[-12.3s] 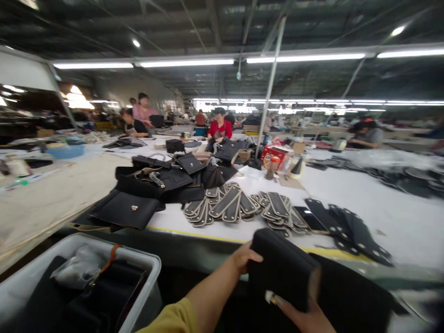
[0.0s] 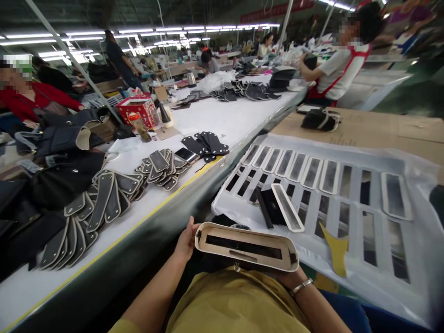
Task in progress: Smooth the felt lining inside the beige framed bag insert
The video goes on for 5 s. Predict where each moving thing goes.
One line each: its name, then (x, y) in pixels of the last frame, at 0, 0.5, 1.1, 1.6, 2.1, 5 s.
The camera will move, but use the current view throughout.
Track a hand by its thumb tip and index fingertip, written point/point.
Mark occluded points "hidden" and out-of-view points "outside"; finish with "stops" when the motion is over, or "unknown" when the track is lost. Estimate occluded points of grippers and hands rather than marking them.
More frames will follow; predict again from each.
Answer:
black lining insert with beige-framed felt base: (280, 207) (280, 207) (280, 207) (280, 207) (280, 207) (256, 190)
right hand: (272, 243)/(266, 243) (272, 247)/(266, 248) (282, 247)/(287, 259) (289, 258)/(285, 260) (286, 256)/(288, 266) (297, 204)/(294, 185)

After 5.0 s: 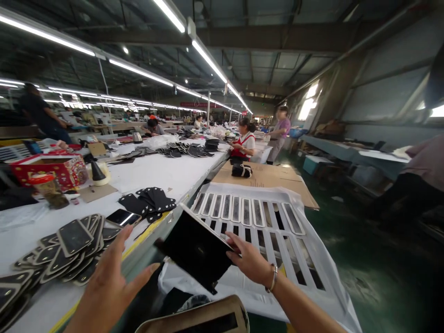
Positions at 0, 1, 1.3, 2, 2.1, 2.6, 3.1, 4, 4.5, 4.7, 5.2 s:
black handbag with beige interior: (198, 320) (198, 320) (198, 320) (198, 320) (198, 320) outside outside outside outside outside outside
black lining insert with beige-framed felt base: (196, 248) (178, 296) (167, 315) (163, 322) (165, 318) (191, 293) (182, 319) outside outside outside outside
left hand: (153, 256)/(128, 221) (147, 294)/(152, 269) (136, 310)/(143, 279) (131, 311)/(141, 267) (141, 311)/(149, 267) outside outside outside outside outside outside
right hand: (229, 252)/(225, 234) (230, 320)/(205, 271) outside/(200, 281) outside/(193, 264) outside/(189, 268) (219, 295)/(210, 267) (220, 313)/(205, 288) outside/(188, 328) outside outside/(183, 332) outside/(182, 332)

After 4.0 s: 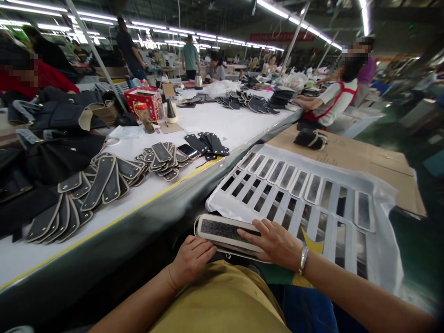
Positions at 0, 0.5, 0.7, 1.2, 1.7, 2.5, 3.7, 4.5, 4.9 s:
black handbag with beige interior: (228, 250) (228, 252) (226, 252) (225, 251) (223, 247) (224, 245) (219, 244) stops
left hand: (210, 253)/(218, 250) (210, 255)/(217, 249) (210, 253)/(217, 248) (211, 250)/(219, 248) (214, 249)/(214, 251) (225, 250)/(234, 247) (265, 266)/(269, 270) (261, 266)/(262, 271) (261, 269)/(261, 270)
right hand: (258, 252)/(240, 231) (258, 260)/(237, 236) (251, 257)/(233, 233) (250, 255)/(232, 233) (248, 256)/(232, 231) (253, 256)/(238, 228) (264, 233)/(260, 227) (283, 253)/(278, 251) (260, 227)/(267, 231)

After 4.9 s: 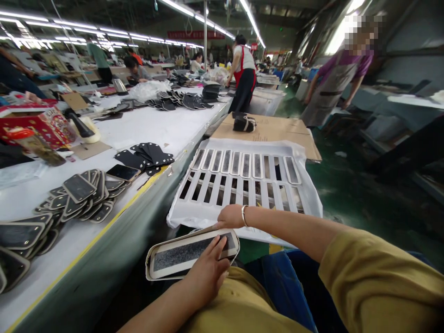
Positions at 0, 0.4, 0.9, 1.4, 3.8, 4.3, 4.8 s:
black handbag with beige interior: (191, 256) (193, 256) (192, 256) (189, 256) (196, 270) (193, 273) (195, 269)
black lining insert with beige-framed felt base: (191, 253) (193, 252) (190, 255) (188, 255) (194, 257) (191, 261) (194, 255)
left hand: (224, 274)/(225, 273) (224, 275)/(227, 268) (222, 262)/(230, 250) (223, 278)/(229, 250) (156, 257)/(151, 255) unknown
right hand: (213, 229)/(224, 227) (223, 227)/(227, 226) (220, 236)/(236, 232) (233, 243)/(247, 252) (238, 255)/(241, 254) (227, 248)/(232, 251) (227, 245)/(237, 246)

